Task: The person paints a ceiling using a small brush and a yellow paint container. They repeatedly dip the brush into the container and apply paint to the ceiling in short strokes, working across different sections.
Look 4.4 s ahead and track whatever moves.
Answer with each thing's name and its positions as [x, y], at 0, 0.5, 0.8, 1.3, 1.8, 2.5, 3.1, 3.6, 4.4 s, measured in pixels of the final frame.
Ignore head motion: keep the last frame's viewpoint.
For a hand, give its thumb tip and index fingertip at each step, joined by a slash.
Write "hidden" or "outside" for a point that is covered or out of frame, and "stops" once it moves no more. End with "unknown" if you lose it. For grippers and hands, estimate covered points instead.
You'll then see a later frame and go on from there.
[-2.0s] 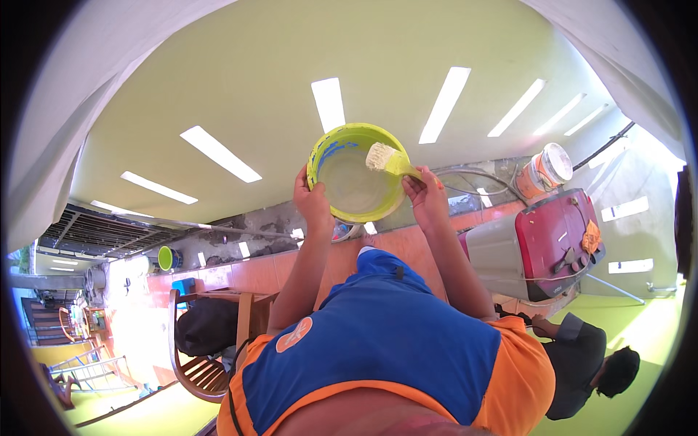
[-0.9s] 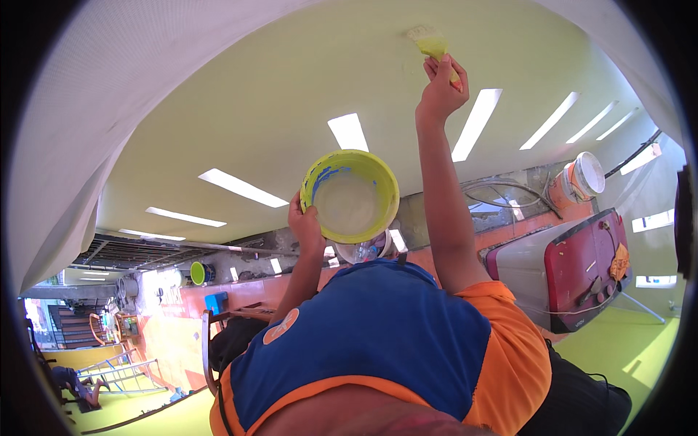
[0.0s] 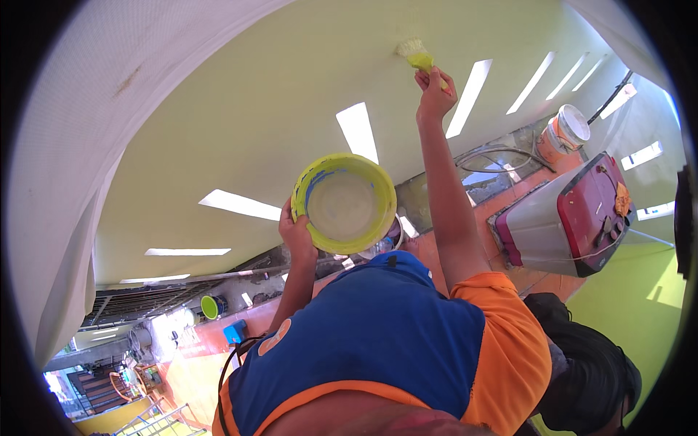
yellow-green paint bucket: [344, 203] [336, 202] [335, 203] [337, 200] [344, 199] [351, 198] [352, 201] [361, 197] [362, 200]
yellow-handled paintbrush: [421, 61] outside [413, 105] [411, 41] [444, 24] [444, 33] [440, 75] [450, 66] [444, 97]
left hand: [308, 215]/[295, 195] [300, 212]/[290, 193] [300, 213]/[289, 195] [301, 211]/[290, 193] [308, 211]/[296, 191] [314, 211]/[301, 192] [316, 215]/[303, 197] [326, 212]/[311, 193] [326, 216]/[312, 197]
right hand: [434, 70]/[433, 70] [447, 5]/[445, 4] [423, 103]/[422, 103] [427, 50]/[426, 50] [459, 36]/[457, 37] [459, 45]/[457, 44] [450, 73]/[450, 74] [461, 75]/[462, 76] [452, 91]/[452, 92]

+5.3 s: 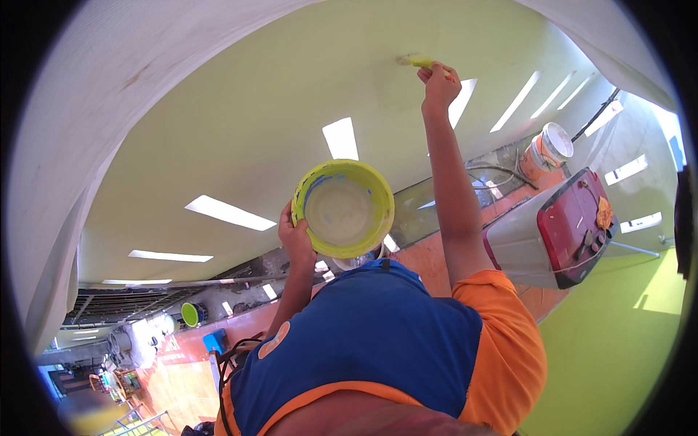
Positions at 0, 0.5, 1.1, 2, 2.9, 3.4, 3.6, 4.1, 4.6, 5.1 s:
yellow-green paint bucket: [342, 208] [339, 210] [333, 215] [328, 226] [319, 231] [319, 232] [318, 231] [321, 231] [325, 232] [328, 228]
yellow-handled paintbrush: [423, 63] [411, 100] [402, 57] [387, 121] [387, 115] [385, 90] [385, 134] [405, 30] [413, 44] [405, 134]
left hand: [307, 218]/[295, 200] [303, 221]/[292, 202] [298, 225]/[286, 207] [294, 235]/[283, 216] [285, 241]/[275, 221] [284, 242]/[275, 222] [283, 240]/[274, 220] [287, 240]/[278, 219] [290, 239]/[281, 218] [294, 236]/[285, 217]
right hand: [436, 66]/[435, 67] [422, 99]/[421, 100] [417, 67]/[415, 67] [394, 118]/[394, 118] [396, 113]/[398, 114] [397, 97]/[397, 99] [392, 128]/[392, 130] [419, 43]/[420, 45] [426, 59]/[427, 61] [413, 133]/[413, 134]

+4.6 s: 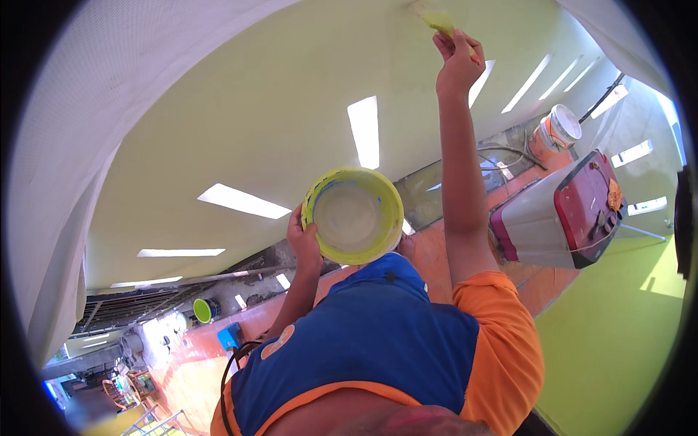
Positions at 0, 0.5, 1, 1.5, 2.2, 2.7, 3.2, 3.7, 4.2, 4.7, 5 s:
yellow-green paint bucket: [352, 216] [355, 212] [376, 195] [390, 181] [403, 169] [406, 177] [405, 184] [387, 201] [374, 228] [364, 245] [355, 249]
yellow-handled paintbrush: [442, 23] [426, 115] [461, 7] [451, 41] [457, 56] [458, 68] [486, 14] [463, 100] [411, 203] [359, 245] [353, 251]
left hand: [315, 226]/[305, 204] [319, 222]/[308, 203] [340, 206]/[327, 187] [354, 197]/[340, 176] [368, 186]/[351, 168] [374, 195]/[357, 176] [373, 202]/[356, 183] [351, 219]/[334, 198] [335, 246]/[318, 222] [326, 262]/[308, 237] [319, 265]/[300, 243]
right hand: [456, 38]/[456, 40] [434, 113]/[434, 114] [474, 21]/[474, 23] [465, 49]/[465, 51] [469, 59]/[469, 61] [467, 75]/[467, 77] [496, 31]/[495, 35] [473, 104]/[474, 106] [429, 195]/[425, 187] [360, 245]/[357, 236] [356, 250]/[351, 242]

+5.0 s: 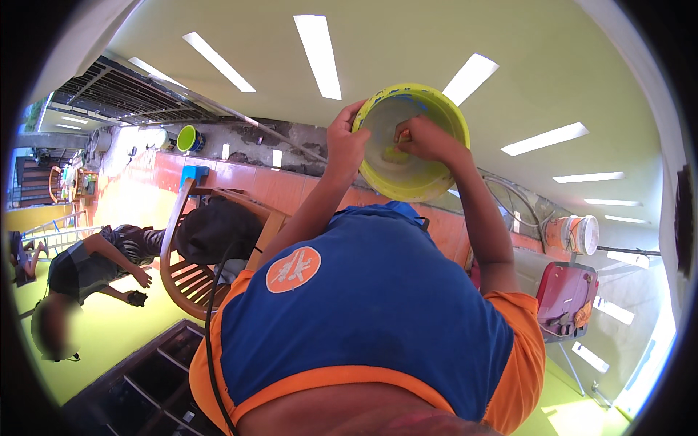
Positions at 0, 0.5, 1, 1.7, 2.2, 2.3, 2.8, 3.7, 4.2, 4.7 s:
yellow-green paint bucket: [410, 143] [409, 137] [418, 141] [418, 145] [419, 148] [419, 149] [420, 151] [433, 159] [455, 153] [475, 139]
yellow-handled paintbrush: [397, 149] [403, 142] [424, 145] [413, 148] [416, 147] [413, 149] [416, 153] [434, 160] [495, 165] [563, 132]
right hand: [401, 150]/[400, 142] [410, 140]/[412, 135] [428, 146]/[430, 143] [415, 150]/[418, 148] [415, 149]/[419, 150] [416, 151]/[419, 149] [415, 153]/[418, 151] [436, 159]/[439, 159] [512, 181]/[507, 177] [568, 142]/[566, 141]

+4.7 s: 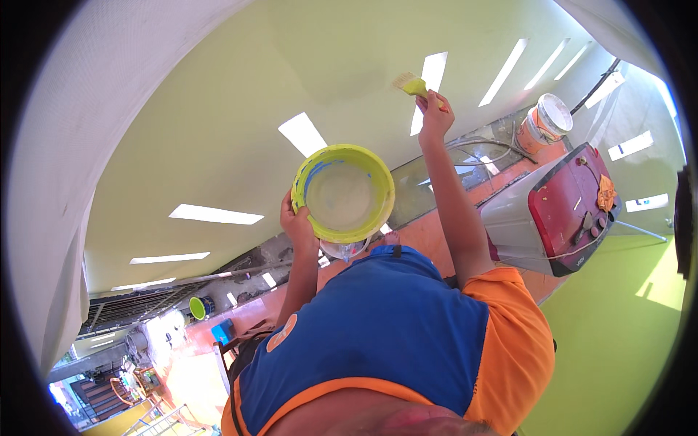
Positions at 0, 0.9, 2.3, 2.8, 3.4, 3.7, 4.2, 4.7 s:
yellow-green paint bucket: [342, 193] [347, 178] [361, 178] stops
yellow-handled paintbrush: [418, 88] [414, 56] [402, 62] [399, 42] outside [382, 20] [400, 11] outside
left hand: [308, 206]/[295, 187] [313, 196]/[298, 177] [327, 193]/[313, 174] [328, 191]/[315, 171] [322, 194]/[308, 176] [321, 196]/[306, 178] [326, 194]/[312, 175] [326, 194]/[312, 175]
right hand: [430, 92]/[429, 92] [430, 59]/[427, 59] [415, 61]/[416, 64] [412, 41]/[413, 43] outside [397, 20]/[399, 22] [416, 13]/[419, 15] outside

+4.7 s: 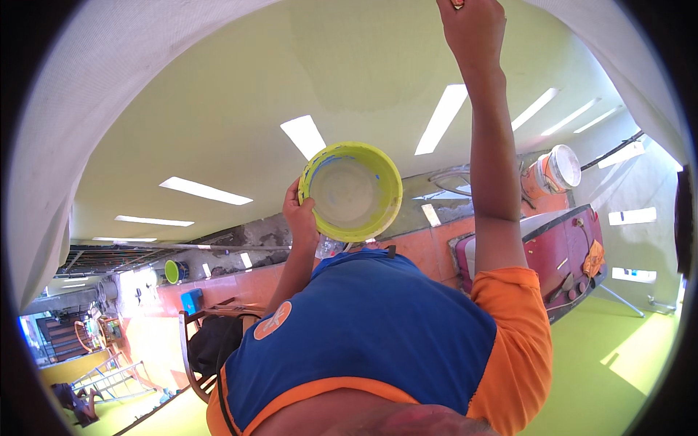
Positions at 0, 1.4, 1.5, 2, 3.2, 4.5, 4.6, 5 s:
yellow-green paint bucket: [350, 192] [355, 197] [355, 199] [354, 191] [324, 217] [306, 231] stops
yellow-handled paintbrush: [458, 3] [469, 14] [451, 15] [438, 20] [417, 42] [423, 112] [430, 85] [423, 59]
left hand: [313, 200]/[304, 178] [318, 202]/[309, 180] [318, 205]/[309, 184] [317, 197]/[308, 175] [286, 221]/[280, 197] [272, 228]/[269, 207] stops
right hand: outside/[458, 4] [480, 29]/[479, 33] [467, 28]/[466, 32] [455, 34]/[455, 38] [428, 49]/[430, 54] [432, 109]/[433, 111] [439, 87]/[440, 89] [436, 75]/[435, 76]

